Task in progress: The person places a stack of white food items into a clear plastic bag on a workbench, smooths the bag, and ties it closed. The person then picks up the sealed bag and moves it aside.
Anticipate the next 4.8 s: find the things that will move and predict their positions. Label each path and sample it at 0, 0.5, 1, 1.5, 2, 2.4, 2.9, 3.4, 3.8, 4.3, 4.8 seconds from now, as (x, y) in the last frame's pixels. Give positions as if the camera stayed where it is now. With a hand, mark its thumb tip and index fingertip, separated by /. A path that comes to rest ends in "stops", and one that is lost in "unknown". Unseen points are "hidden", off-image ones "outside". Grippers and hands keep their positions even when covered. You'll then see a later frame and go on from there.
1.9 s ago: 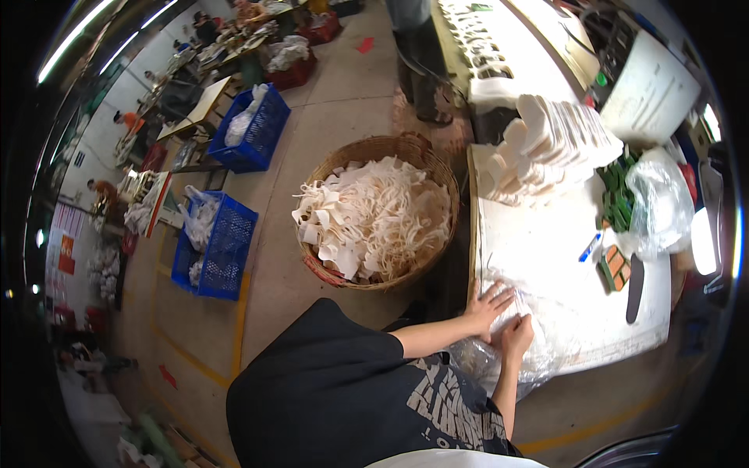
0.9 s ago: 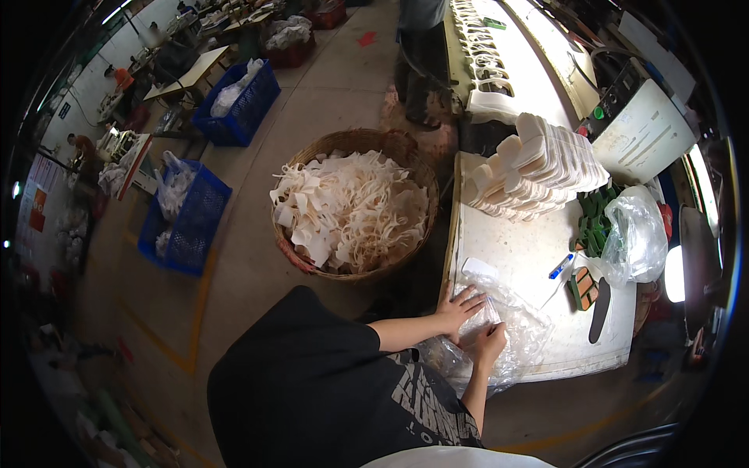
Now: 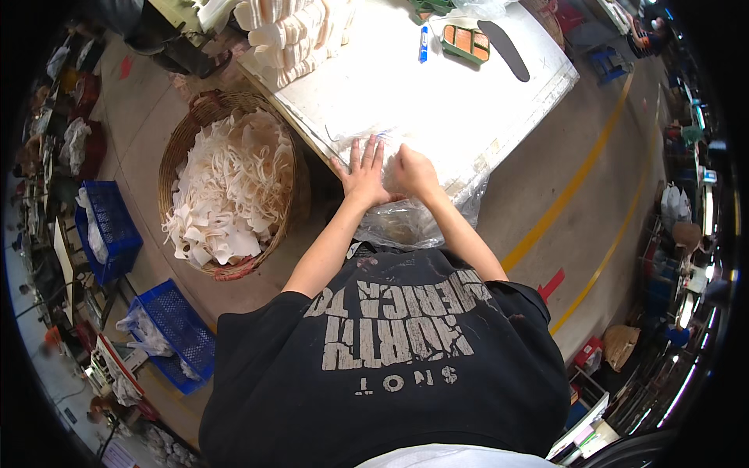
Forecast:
clear plastic bag: (414, 182) (409, 197) (410, 196) (409, 194) (409, 196) stops
thin blue pen refill: hidden hidden hidden hidden (409, 153) (421, 169) hidden hidden hidden (418, 169) (419, 169)
right hand: (403, 153)/(409, 154) (402, 150)/(404, 145) (405, 141)/(407, 137) (386, 144)/(389, 139) (407, 155)/(410, 152) (418, 169)/(424, 167) (397, 159)/(404, 160) (398, 159)/(402, 158) (399, 161)/(402, 159) (412, 167)/(416, 170) (410, 167)/(413, 167)

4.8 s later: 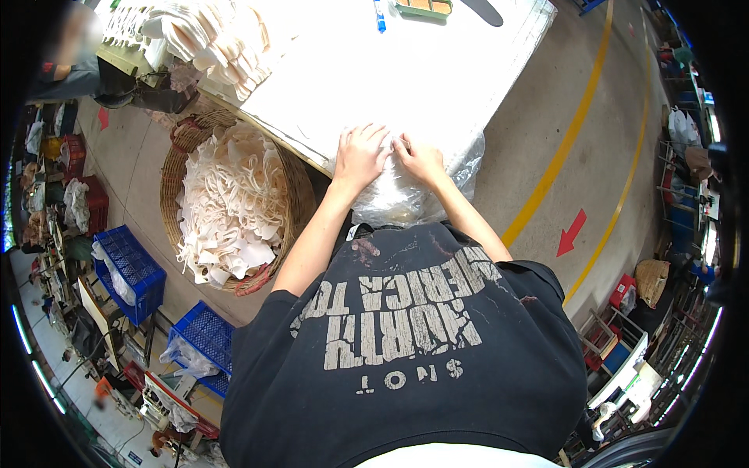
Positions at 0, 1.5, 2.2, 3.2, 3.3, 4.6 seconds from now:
left hand: (387, 156)/(383, 128) (379, 163)/(382, 126) (381, 167)/(383, 126) (385, 173)/(376, 123) (385, 172)/(375, 123) (385, 170)/(363, 115)
right hand: (394, 143)/(399, 142) (386, 143)/(389, 140) (392, 139)/(397, 136) (387, 132)/(394, 132) (386, 133)/(393, 132) (378, 131)/(383, 130)

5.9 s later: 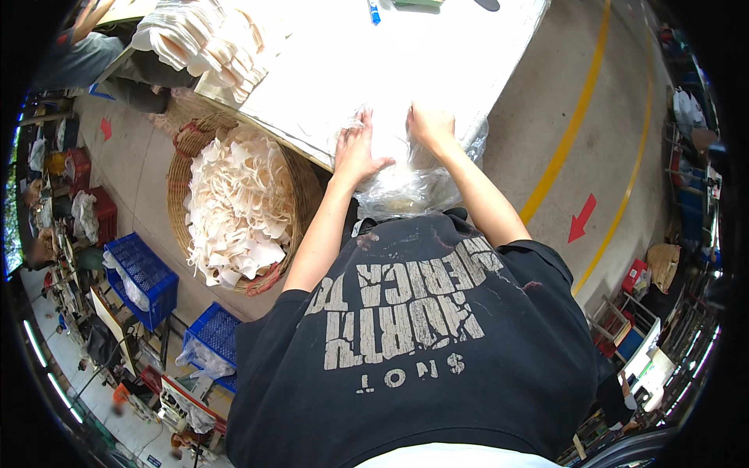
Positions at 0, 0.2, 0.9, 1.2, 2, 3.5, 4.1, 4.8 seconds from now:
right hand: (408, 115)/(412, 114) (386, 137)/(390, 133) (380, 140)/(381, 134) (382, 134)/(388, 132) (396, 130)/(401, 126) (393, 136)/(400, 140) (402, 124)/(408, 130) (411, 120)/(415, 120)

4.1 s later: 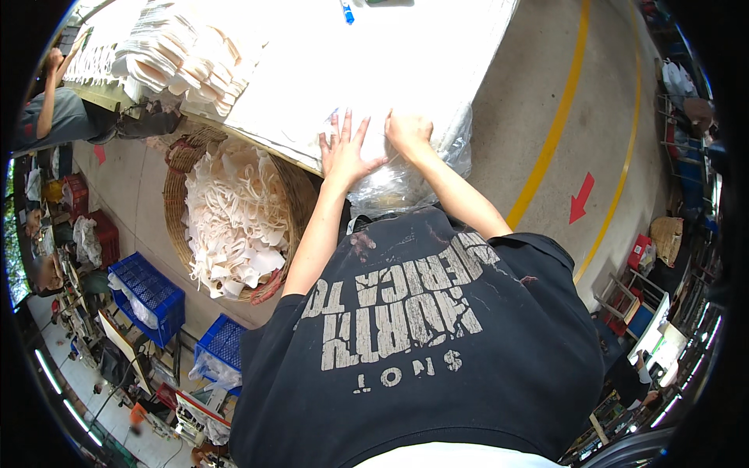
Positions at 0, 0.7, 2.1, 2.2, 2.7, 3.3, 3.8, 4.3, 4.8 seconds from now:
right hand: (386, 121)/(394, 126) (396, 116)/(399, 115) (380, 147)/(382, 141) (380, 154)/(382, 149) (380, 145)/(384, 141) (369, 135)/(371, 132) (356, 136)/(362, 134) (367, 127)/(369, 123) (358, 138)/(363, 134)

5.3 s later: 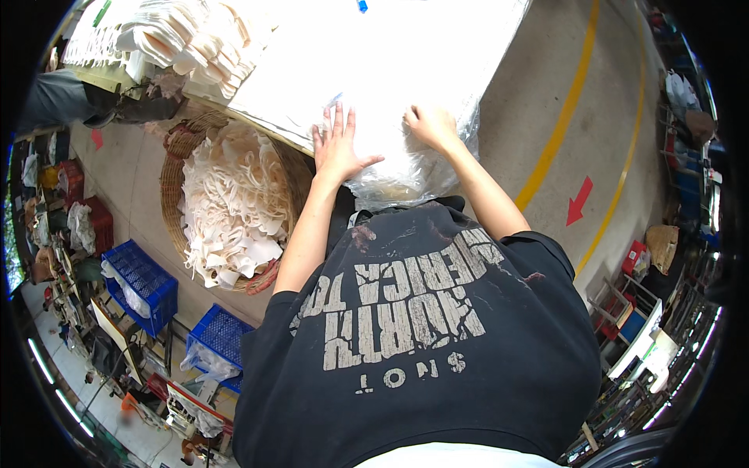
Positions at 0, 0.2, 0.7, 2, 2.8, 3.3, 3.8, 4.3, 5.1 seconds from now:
clear plastic bag: (398, 150) (400, 150) (402, 153) (401, 144) (391, 129) (366, 124) (341, 118) (276, 116) (271, 123)
thin blue pen refill: (413, 113) (422, 117) (416, 119) hidden hidden hidden hidden hidden (417, 35)
left hand: (379, 160)/(348, 108) (366, 149)/(344, 107) (379, 169)/(354, 118) (380, 169)/(354, 117) (343, 106)/(352, 92) (346, 128)/(355, 114) (289, 103)/(291, 81) (173, 103)/(175, 117) (189, 111)/(195, 110)
right hand: (407, 109)/(410, 111) (414, 115)/(420, 119) (406, 121)/(411, 117) (395, 118)/(392, 122) (401, 171)/(409, 163) (352, 122)/(361, 109) (407, 112)/(416, 100) (354, 125)/(357, 106) (345, 96)/(349, 90)

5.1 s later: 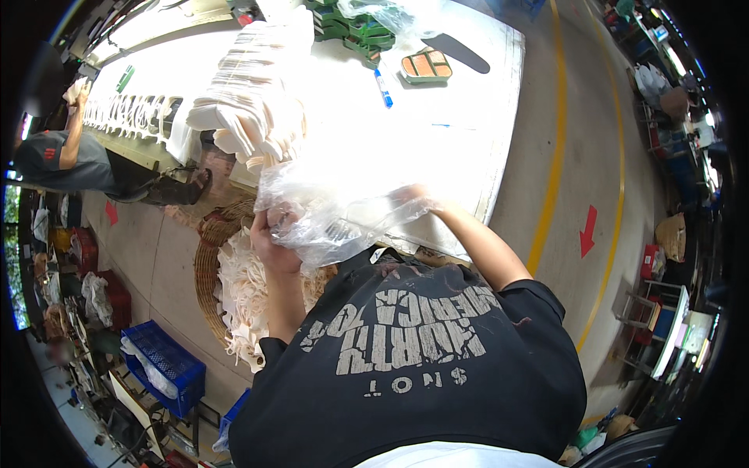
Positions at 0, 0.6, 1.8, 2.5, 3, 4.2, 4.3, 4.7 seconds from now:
clear plastic bag: (336, 215) (366, 197) (396, 218) (386, 219) (381, 216) (386, 216) (383, 214) (381, 210)
left hand: (260, 202)/(270, 202) (362, 182)/(371, 192) (314, 174)/(333, 170) (373, 207)/(381, 203) (361, 205)/(364, 181) (387, 165)/(379, 107) (366, 146)/(351, 88) (281, 118)/(243, 91)
right hand: (393, 186)/(392, 179) (406, 183)/(397, 181) (414, 213)/(428, 213) (392, 217)/(403, 222) (393, 224)/(391, 215) (398, 225)/(402, 193) (395, 225)/(399, 193) (394, 208)/(388, 193)

